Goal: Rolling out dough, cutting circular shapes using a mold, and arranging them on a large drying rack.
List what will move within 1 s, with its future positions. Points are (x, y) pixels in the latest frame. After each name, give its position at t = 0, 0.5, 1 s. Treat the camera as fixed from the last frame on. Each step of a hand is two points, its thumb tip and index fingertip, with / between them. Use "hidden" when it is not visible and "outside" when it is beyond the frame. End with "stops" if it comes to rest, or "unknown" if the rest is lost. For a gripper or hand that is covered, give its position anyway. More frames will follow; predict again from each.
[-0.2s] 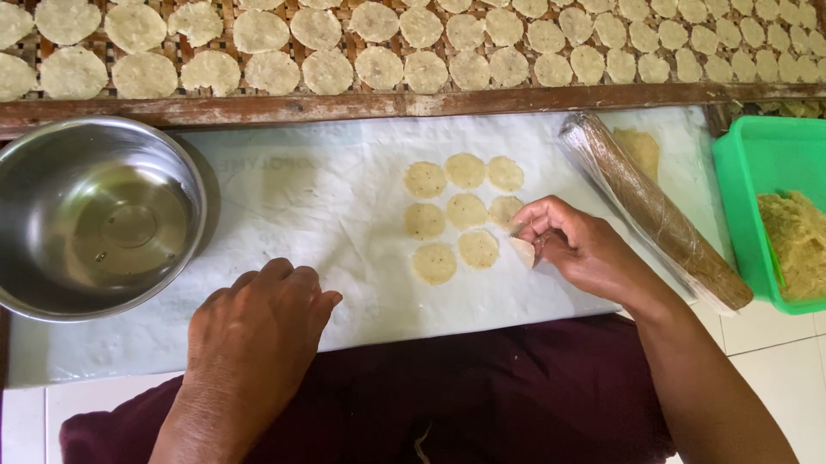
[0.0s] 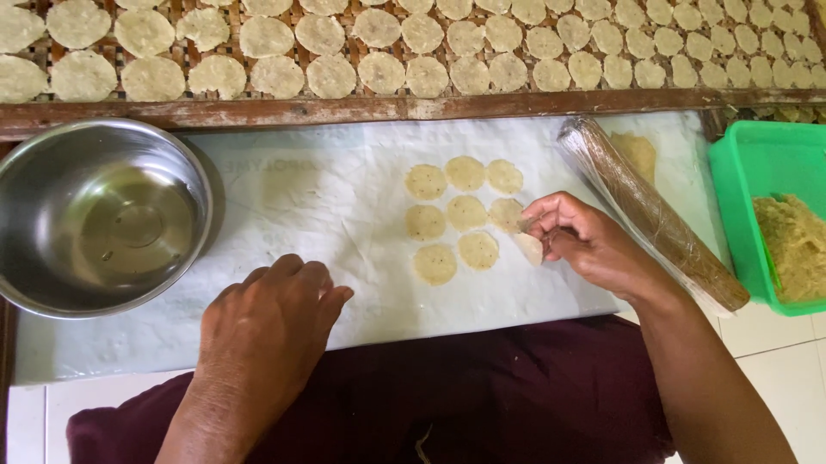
thin round dough disc: (528, 247) (468, 302) (449, 280)
left hand: (340, 296)/(316, 297) (397, 255)/(442, 235) (388, 243)/(444, 263)
right hand: (553, 247)/(527, 221) (518, 294)/(487, 269) (504, 269)/(470, 233)

